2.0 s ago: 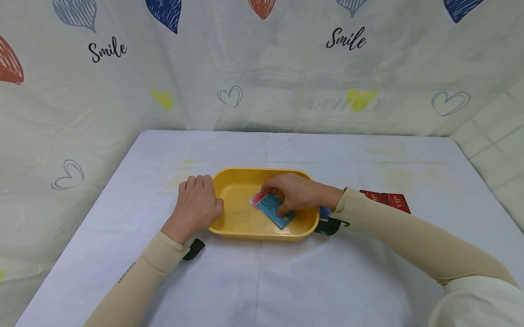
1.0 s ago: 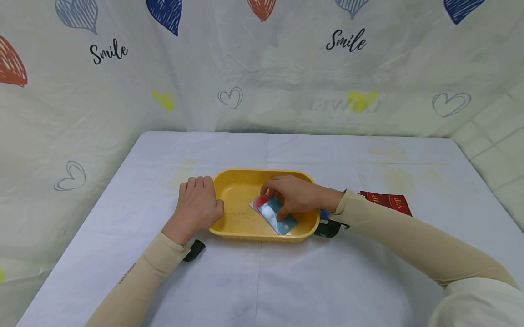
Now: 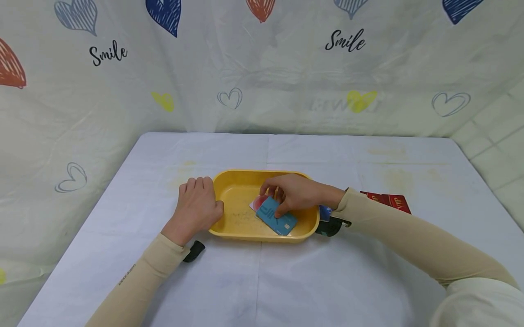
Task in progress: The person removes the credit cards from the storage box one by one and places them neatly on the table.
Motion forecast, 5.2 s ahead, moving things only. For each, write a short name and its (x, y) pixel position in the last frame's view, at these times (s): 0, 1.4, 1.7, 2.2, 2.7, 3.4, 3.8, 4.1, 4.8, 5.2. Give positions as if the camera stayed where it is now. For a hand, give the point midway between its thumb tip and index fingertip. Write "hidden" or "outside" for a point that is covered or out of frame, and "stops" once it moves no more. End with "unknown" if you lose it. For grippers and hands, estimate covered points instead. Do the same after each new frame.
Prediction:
teal VIP card: (276, 216) (274, 217) (271, 216) (271, 214) (271, 213) (276, 212) (280, 212) (282, 212) (290, 213) (295, 213)
right hand: (275, 207) (273, 209) (273, 206) (274, 203) (274, 201) (281, 198) (285, 197) (289, 198) (298, 199) (304, 199)

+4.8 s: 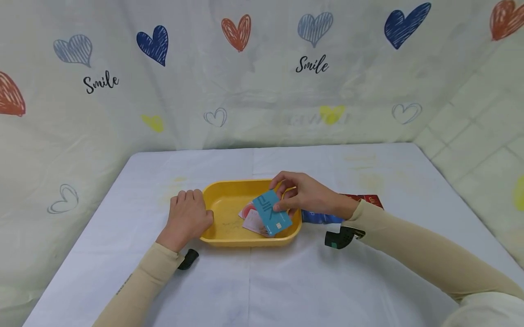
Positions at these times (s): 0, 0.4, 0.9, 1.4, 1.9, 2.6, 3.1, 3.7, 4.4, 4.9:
teal VIP card: (272, 213) (276, 213) (280, 212) (285, 211) (293, 212) (306, 215) (315, 215) (319, 221) (318, 231) (318, 236)
right hand: (278, 200) (283, 200) (287, 199) (295, 199) (304, 200) (316, 203) (326, 204) (331, 210) (329, 221) (329, 225)

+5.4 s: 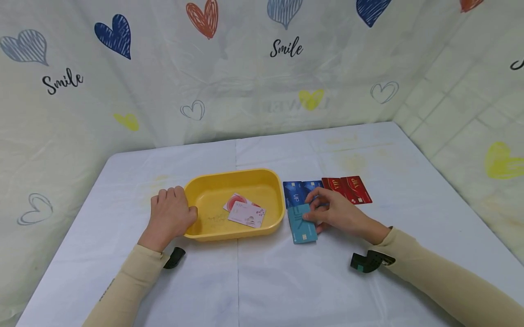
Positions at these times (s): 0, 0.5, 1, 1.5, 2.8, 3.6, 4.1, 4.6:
right hand: (312, 211) (314, 212) (312, 200) (291, 185) (240, 196) (238, 205) (240, 214) (242, 215)

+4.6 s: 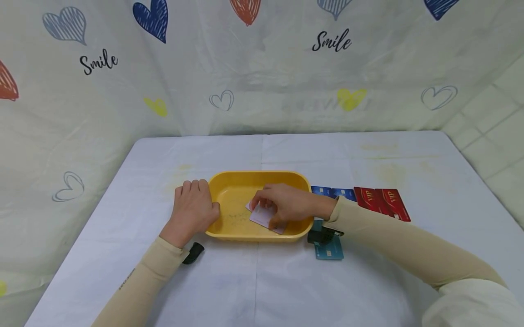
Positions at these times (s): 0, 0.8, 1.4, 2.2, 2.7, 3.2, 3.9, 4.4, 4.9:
pale pink floral card: (269, 218) (268, 218) (270, 219) (272, 221) (275, 221) (271, 221) (269, 216) (273, 212) (279, 208)
right hand: (267, 220) (268, 220) (270, 220) (269, 217) (271, 211) (267, 210) (273, 202) (281, 199) (288, 195)

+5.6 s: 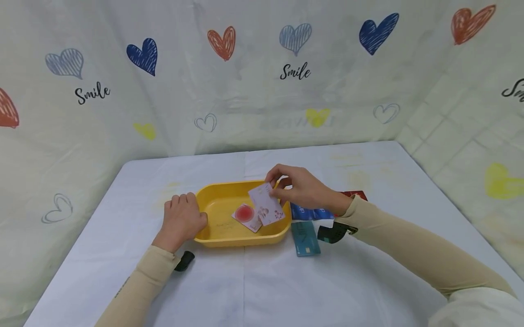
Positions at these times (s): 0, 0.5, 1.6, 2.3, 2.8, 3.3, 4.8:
pale pink floral card: (266, 204) (276, 201) (297, 201) (307, 206) (316, 212) (323, 220) (332, 234)
right hand: (275, 190) (286, 187) (308, 187) (320, 192) (329, 199) (336, 206) (344, 220)

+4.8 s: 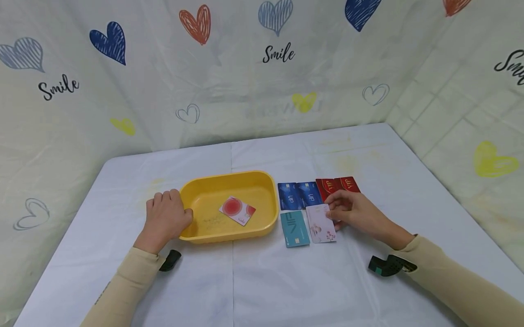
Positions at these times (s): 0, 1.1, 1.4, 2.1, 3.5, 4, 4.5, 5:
right hand: (333, 210) (336, 206) (331, 196) (305, 177) (271, 170) (258, 174) (245, 184) (235, 194)

